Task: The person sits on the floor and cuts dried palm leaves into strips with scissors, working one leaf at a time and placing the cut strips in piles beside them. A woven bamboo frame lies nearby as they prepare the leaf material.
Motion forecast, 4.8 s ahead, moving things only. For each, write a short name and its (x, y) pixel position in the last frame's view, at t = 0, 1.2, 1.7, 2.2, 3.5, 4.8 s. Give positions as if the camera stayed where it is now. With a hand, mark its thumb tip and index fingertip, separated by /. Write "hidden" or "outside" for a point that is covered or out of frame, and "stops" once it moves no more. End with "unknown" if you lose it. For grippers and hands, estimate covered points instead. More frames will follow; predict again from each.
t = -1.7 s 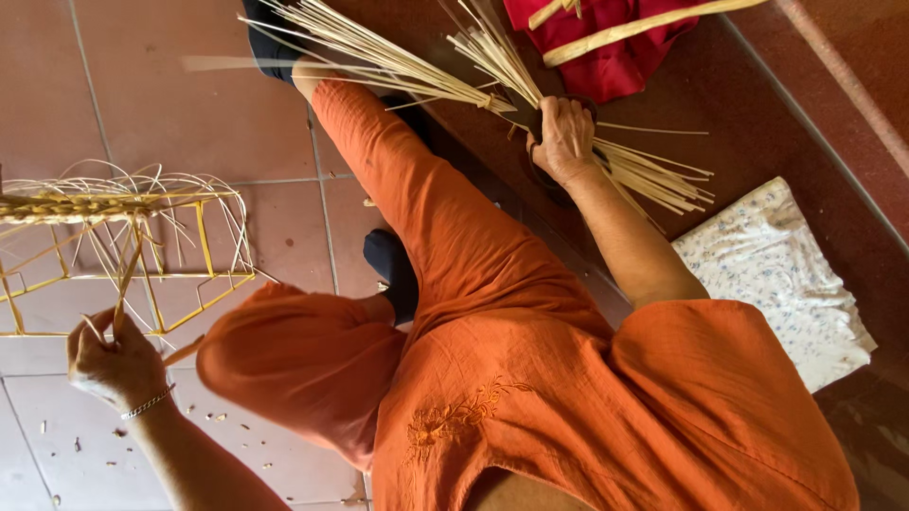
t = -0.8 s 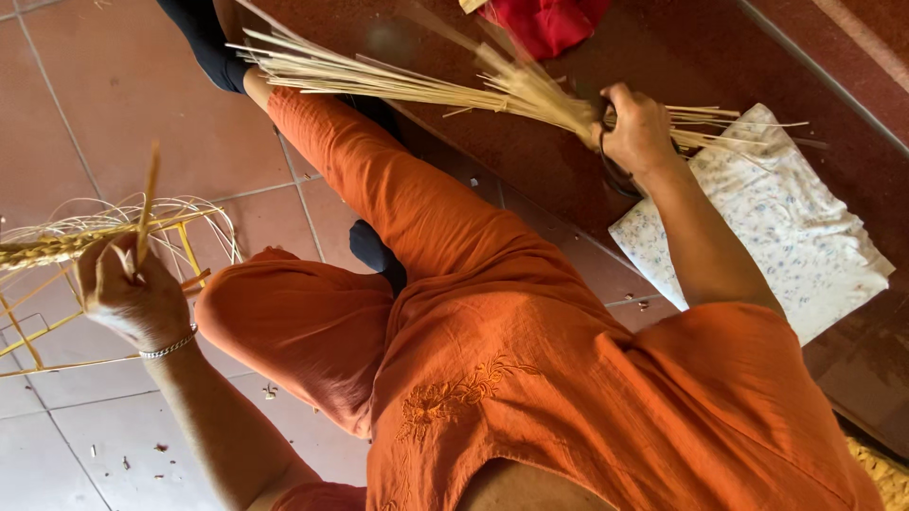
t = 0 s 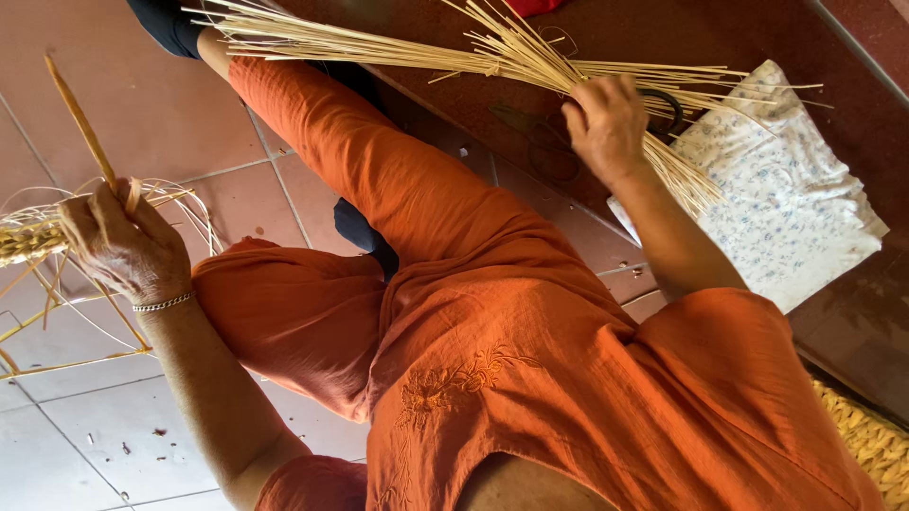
short dried leaf scraps: (85, 131) (275, 94) (219, 133) (330, 108) outside outside
tied bundle of thin pale sticks: (490, 65) (743, 72) (872, 93) (877, 131) stops
tied bundle of thin pale sticks: (589, 102) (770, 61) (870, 84) hidden hidden hidden
left hand: (129, 206)/(122, 196) (261, 132)/(261, 138) (209, 151)/(207, 139) (335, 121)/(322, 108) outside outside
right hand: (560, 115)/(570, 91) outside outside outside (297, 42)/outside outside

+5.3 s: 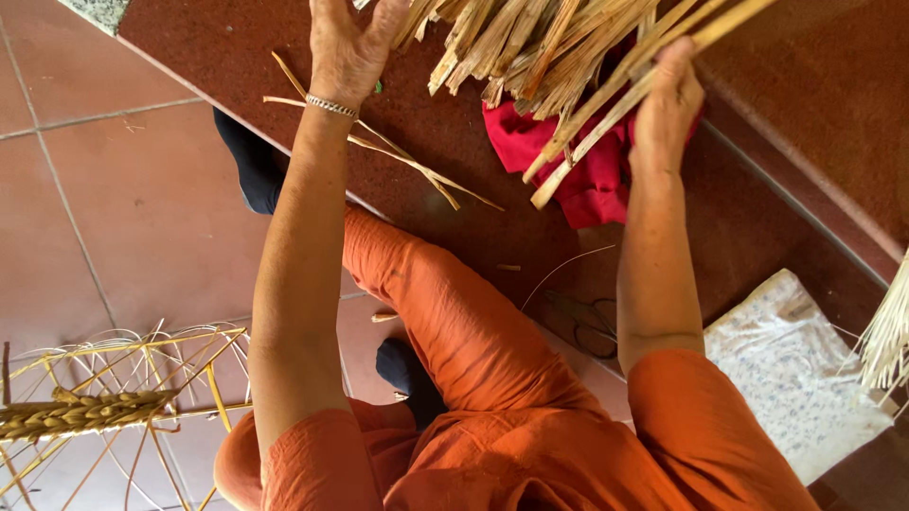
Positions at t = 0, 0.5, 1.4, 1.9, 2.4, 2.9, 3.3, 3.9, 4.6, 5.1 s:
large black-handled scissors: (648, 254) (648, 254) (648, 254) (648, 254) (661, 257) (644, 249) (684, 276) (467, 342) (360, 413) (323, 439)
large pile of dried palm leaves: (554, 43) outside (408, 49) (413, 117) (373, 171) stops
handful of long palm leaf strips: hidden hidden hidden hidden hidden (515, 189) (485, 241) (442, 310) (395, 386) (378, 433)
right hand: (687, 50)/(652, 52) outside/(625, 0) (353, 133)/(346, 122) (470, 166)/(465, 165) (643, 286)/(652, 286) (654, 281)/(667, 260) (674, 266)/(667, 260) (487, 351)/(472, 274) (405, 424)/(390, 343) (368, 438)/(352, 373)

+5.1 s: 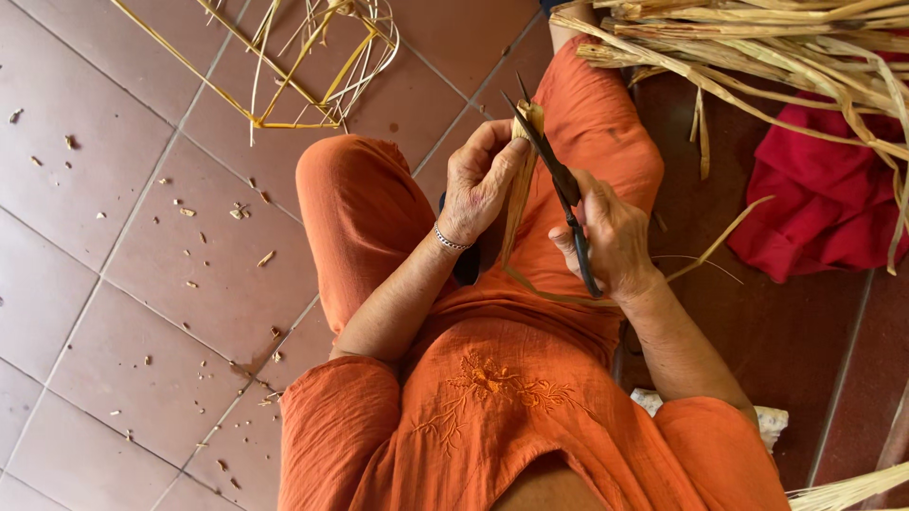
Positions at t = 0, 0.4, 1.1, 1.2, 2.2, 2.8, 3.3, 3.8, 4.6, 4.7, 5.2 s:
large black-handled scissors: (562, 185) (524, 175) (636, 47) (634, 48) (548, 164) (530, 164) (557, 119) (674, 2) (530, 106) (523, 106) (495, 141)
handful of long palm leaf strips: (511, 234) (477, 235) (472, 251) (482, 240) (515, 210) (503, 232) (502, 224) (504, 226) (504, 196) (500, 197) (494, 201)
left hand: (518, 145)/(527, 131) (481, 138)/(489, 133) (451, 127)/(460, 116) (446, 122)/(462, 121) (465, 104)/(476, 90) (489, 128)/(498, 113) (450, 111)/(461, 110) (464, 115)/(471, 109) (451, 98)/(454, 70) (445, 93)/(453, 69) (455, 104)/(453, 93)
right hand: (546, 225)/(571, 169) (516, 207)/(539, 178) (662, 73)/(661, 39) (671, 70)/(659, 39) (534, 196)/(548, 142) (519, 208)/(542, 144) (547, 150)/(578, 119) (714, 4)/outside (511, 141)/(523, 90) (504, 149)/(516, 99) (493, 187)/(519, 123)

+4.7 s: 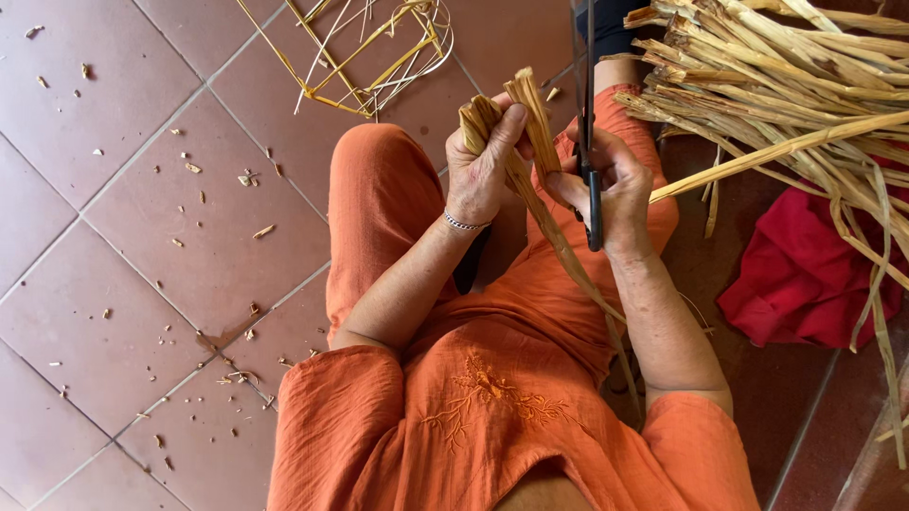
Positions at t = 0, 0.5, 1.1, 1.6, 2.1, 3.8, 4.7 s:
large black-handled scissors: (589, 142) (570, 168) (568, 176) (730, 102) (751, 78) (562, 158) (743, 71)
handful of long palm leaf strips: (544, 220) (535, 223) (532, 227) (523, 232) (530, 228) (541, 214) (537, 229)
left hand: (516, 114)/(527, 93) (519, 125)/(519, 115) (518, 122)/(526, 124) (494, 123)/(497, 108) (507, 131)/(512, 128) (512, 108)/(524, 106) (511, 131)/(512, 129)
right hand: (554, 177)/(573, 133) (547, 210)/(579, 156) (551, 204)/(570, 171) (747, 88)/(759, 63) (785, 53)/(780, 59) (544, 182)/(565, 150) (759, 54)/(768, 52)

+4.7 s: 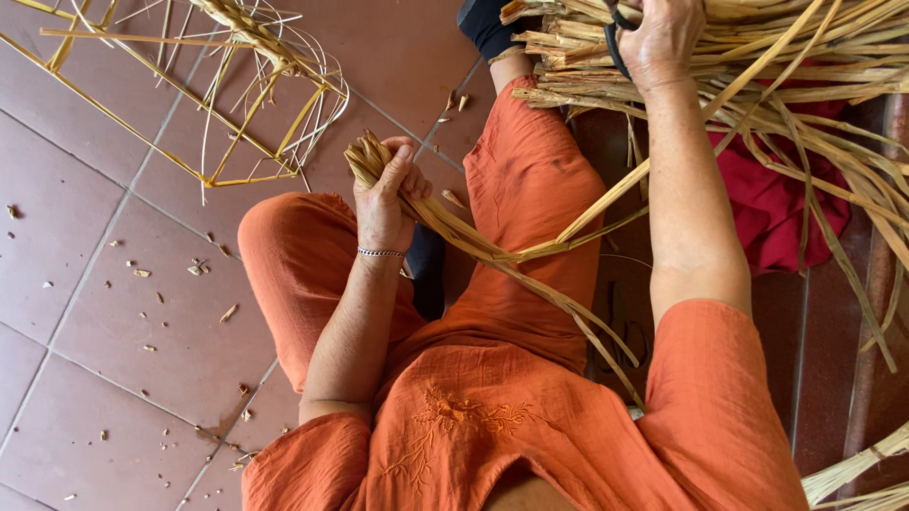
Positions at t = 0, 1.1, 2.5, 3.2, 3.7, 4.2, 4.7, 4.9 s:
large black-handled scissors: (616, 26) (455, 129) (591, 76) (533, 99) (483, 124) (464, 149) (463, 158) (466, 148)
handful of long palm leaf strips: (462, 234) (462, 215) (456, 223) (468, 240) (464, 208) (459, 210) stops
left hand: (404, 150)/(407, 147) (407, 133)/(409, 116) (392, 143)/(392, 126) (420, 153)/(424, 151) (401, 129)/(399, 118) (407, 134)/(407, 127) (412, 136)/(417, 132) (398, 136)/(407, 134)
right hand: (626, 6)/(631, 2) (443, 178)/(445, 130) (576, 97)/(590, 73) (546, 103)/(539, 84) (476, 164)/(470, 118) (463, 202)/(470, 131) (454, 195)/(474, 148) (459, 184)/(481, 148)

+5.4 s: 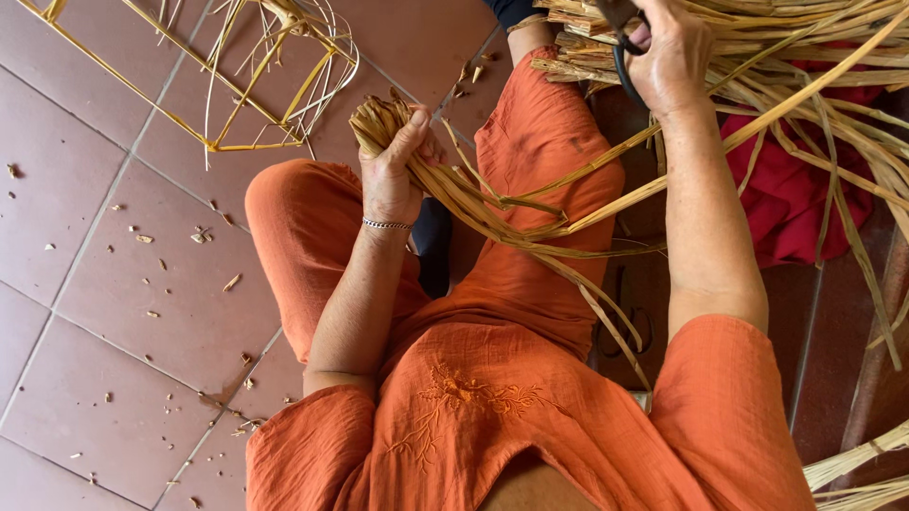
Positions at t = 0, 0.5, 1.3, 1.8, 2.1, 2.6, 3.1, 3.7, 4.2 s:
large black-handled scissors: (622, 28) (597, 29) (482, 103) (481, 120) (519, 112) (722, 255) (673, 250) (681, 265) (681, 265)
handful of long palm leaf strips: (469, 206) (472, 200) (472, 179) (469, 180) (468, 178) (361, 129) (282, 159) (292, 205) (294, 168)
left hand: (420, 116)/(420, 111) (428, 117)/(424, 109) (428, 99)/(427, 91) (434, 106)/(434, 94) (410, 99)/(423, 89) (205, 85)/(199, 59) outside/(13, 135) outside (177, 181)/(169, 150)
right hand: (624, 33)/(624, 5) (600, 58)/(605, 19) (487, 164)/(494, 83) (474, 163)/(501, 104) (514, 150)/(525, 113) (681, 257)/(727, 255) (654, 271)/(680, 260) (406, 223)/(404, 172) (391, 117)/(355, 112)

